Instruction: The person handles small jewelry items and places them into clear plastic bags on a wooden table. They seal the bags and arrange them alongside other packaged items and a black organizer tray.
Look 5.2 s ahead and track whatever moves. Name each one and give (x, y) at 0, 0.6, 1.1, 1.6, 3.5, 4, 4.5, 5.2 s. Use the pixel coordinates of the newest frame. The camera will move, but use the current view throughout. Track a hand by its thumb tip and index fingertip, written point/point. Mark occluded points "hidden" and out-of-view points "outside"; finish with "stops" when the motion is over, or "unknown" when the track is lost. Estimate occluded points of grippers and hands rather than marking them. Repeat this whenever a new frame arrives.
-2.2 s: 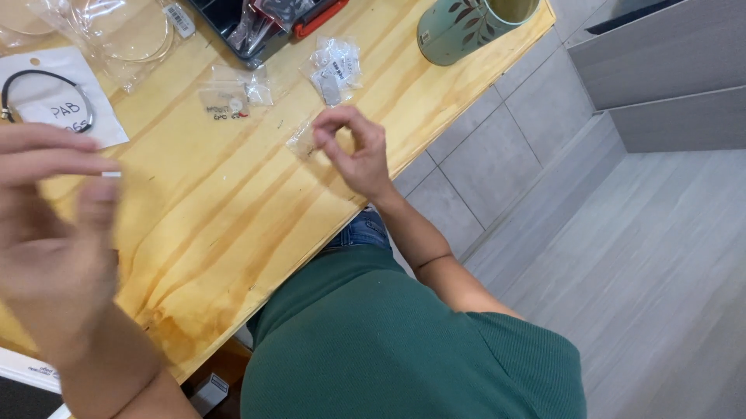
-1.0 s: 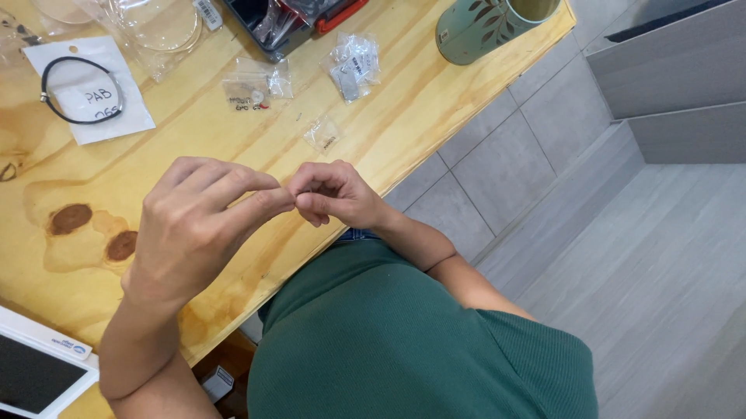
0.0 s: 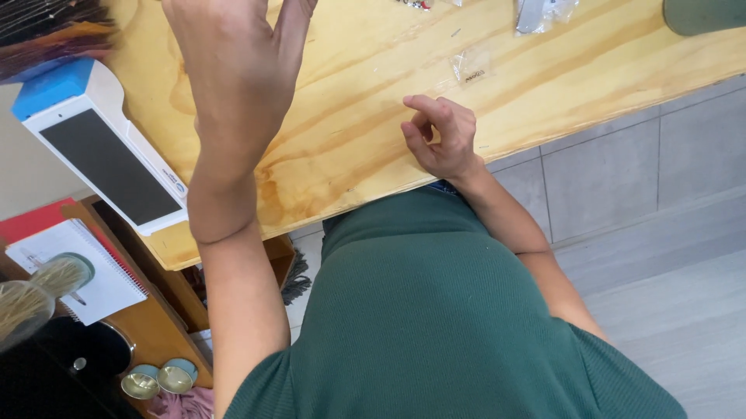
small narrow silver tag: outside (370, 8) (484, 39) (582, 66) hidden (556, 10) (481, 32) (415, 51)
small clear bag with handwriting: (471, 66) (471, 66) (471, 66) (471, 66) (471, 66) (471, 66) (471, 66) (458, 53)
right hand: (406, 120)/(409, 104) (403, 117)/(405, 104) (399, 119)/(400, 104) (587, 57)/(542, 77) (425, 146)/(424, 147) (421, 142)/(421, 145) (472, 109)/(458, 117) (480, 64)/(470, 37)

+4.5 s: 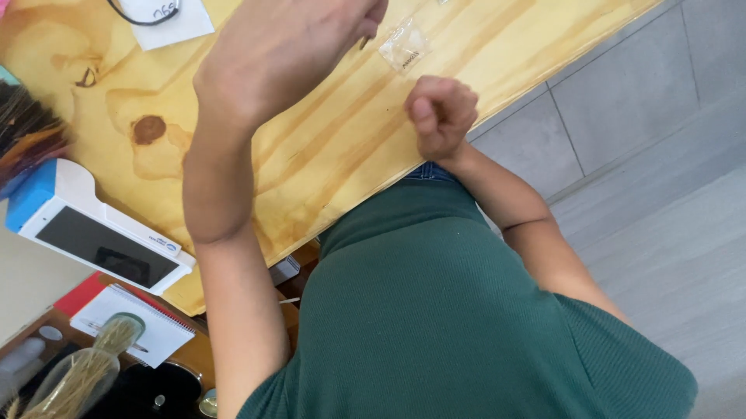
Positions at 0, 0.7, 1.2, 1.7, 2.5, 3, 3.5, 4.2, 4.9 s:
small narrow silver tag: (393, 25) (346, 55) (346, 55) (346, 55) (346, 55) (346, 55) (350, 54) outside hidden
small clear bag with handwriting: (404, 48) (396, 38) outside outside (312, 10) outside outside outside (366, 93)
right hand: (418, 100)/(410, 109) (421, 43)/(398, 21) outside outside (283, 80)/outside (386, 13)/outside (369, 49)/(368, 46) outside outside/(334, 114)

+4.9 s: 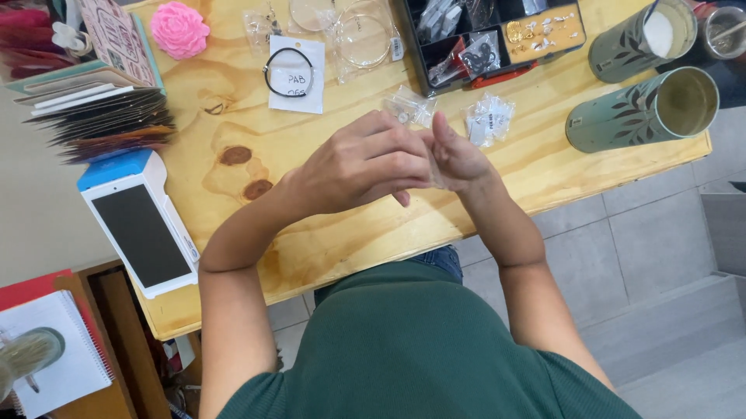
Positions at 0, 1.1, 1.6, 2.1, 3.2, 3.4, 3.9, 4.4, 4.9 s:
rectangular metal pendant: (477, 132) (477, 132) (477, 132) (477, 133) (426, 139) (419, 135) (419, 130) (403, 107) (391, 99)
clear plastic pendant sleeve: (477, 129) (477, 129) (477, 129) (477, 133) (433, 134) (430, 129) (424, 123) (406, 104) (379, 72)
right hand: (441, 114)/(404, 178) (433, 169)/(446, 171) (530, 162)/(534, 165) (461, 138)/(499, 142) (449, 144)/(445, 141) (437, 135)/(450, 107) (434, 118)/(440, 111) (402, 97)/(420, 95) (390, 64)/(391, 73)

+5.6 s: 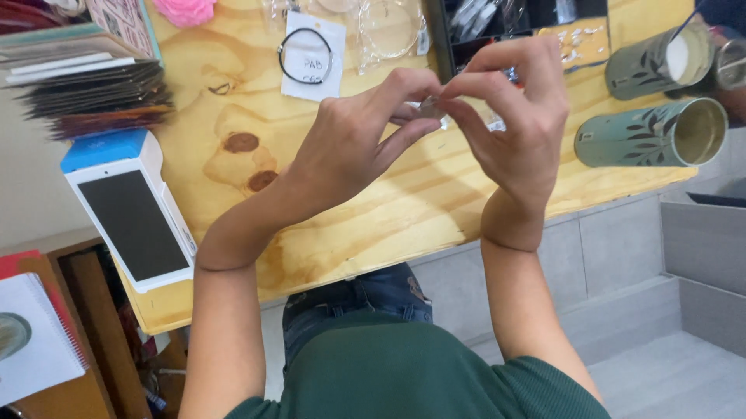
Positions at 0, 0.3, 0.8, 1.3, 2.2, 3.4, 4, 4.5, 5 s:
rectangular metal pendant: (431, 108) (438, 132) (438, 133) (439, 135) (425, 76) (452, 151) (466, 167) (529, 155) (527, 154)
clear plastic pendant sleeve: (432, 108) (426, 117) (430, 124) (433, 131) (452, 74) (435, 151) (433, 167) hidden hidden
left hand: (437, 119)/(430, 93) (432, 111)/(435, 95) (428, 97)/(415, 102) (432, 107)/(435, 96) (412, 81)/(403, 72) (458, 151)/(453, 141) (457, 166)/(451, 159) (432, 142)/(429, 137) (492, 178)/(485, 92)
right hand: (437, 82)/(450, 86) (434, 106)/(444, 106) (469, 84)/(460, 114) (438, 110)/(448, 112) (462, 108)/(475, 73) (445, 158)/(452, 150) (454, 169)/(461, 161) (531, 162)/(533, 160) (549, 151)/(529, 129)

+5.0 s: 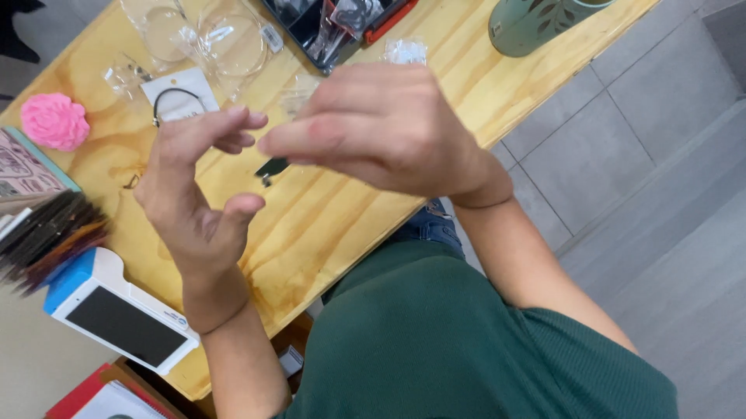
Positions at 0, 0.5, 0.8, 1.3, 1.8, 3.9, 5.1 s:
rectangular metal pendant: (273, 168) (237, 159) (220, 162) (262, 131) (259, 162) (278, 104) (555, 70)
left hand: (257, 206)/(234, 117) (244, 177)/(220, 160) (200, 170)/(195, 157) (253, 123)/(243, 115) (263, 141)/(238, 105) (207, 132)/(230, 65) (187, 143)/(235, 76)
right hand: (288, 155)/(266, 141) (257, 155)/(256, 137) (241, 158)/(246, 142) (258, 146)/(252, 99) (261, 122)/(261, 115) (279, 98)/(286, 94) (603, 42)/(640, 42)

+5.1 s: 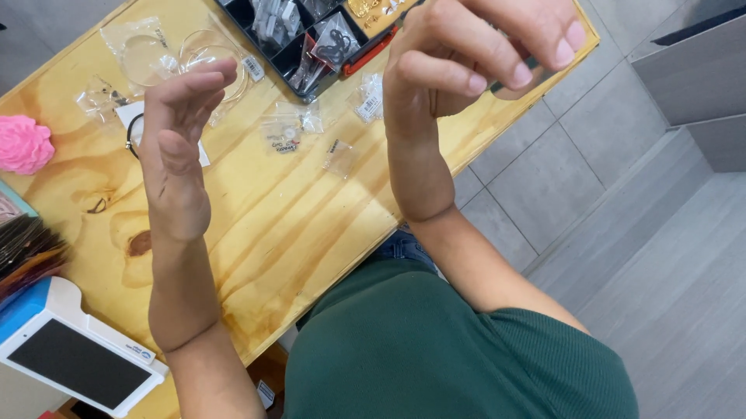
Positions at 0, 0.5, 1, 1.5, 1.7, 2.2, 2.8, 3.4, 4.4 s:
rectangular metal pendant: (513, 77) (361, 126) (244, 164) (244, 177) (244, 182) (244, 194) (217, 138) (215, 135) (213, 194)
left hand: (165, 138)/(214, 81) (184, 141)/(219, 93) (249, 164)/(256, 181) (250, 161)/(242, 184) (240, 163)/(236, 181) (221, 178)/(204, 166) (175, 137)/(167, 160) (189, 154)/(175, 138) (178, 175)/(193, 191)
right hand: (551, 53)/(581, 55) (454, 138)/(452, 130) (248, 162)/(240, 163) (249, 190)/(243, 186) (241, 189)/(235, 179) (218, 186)/(220, 158) (183, 149)/(180, 142) (223, 150)/(218, 126) (369, 47)/(401, 45)

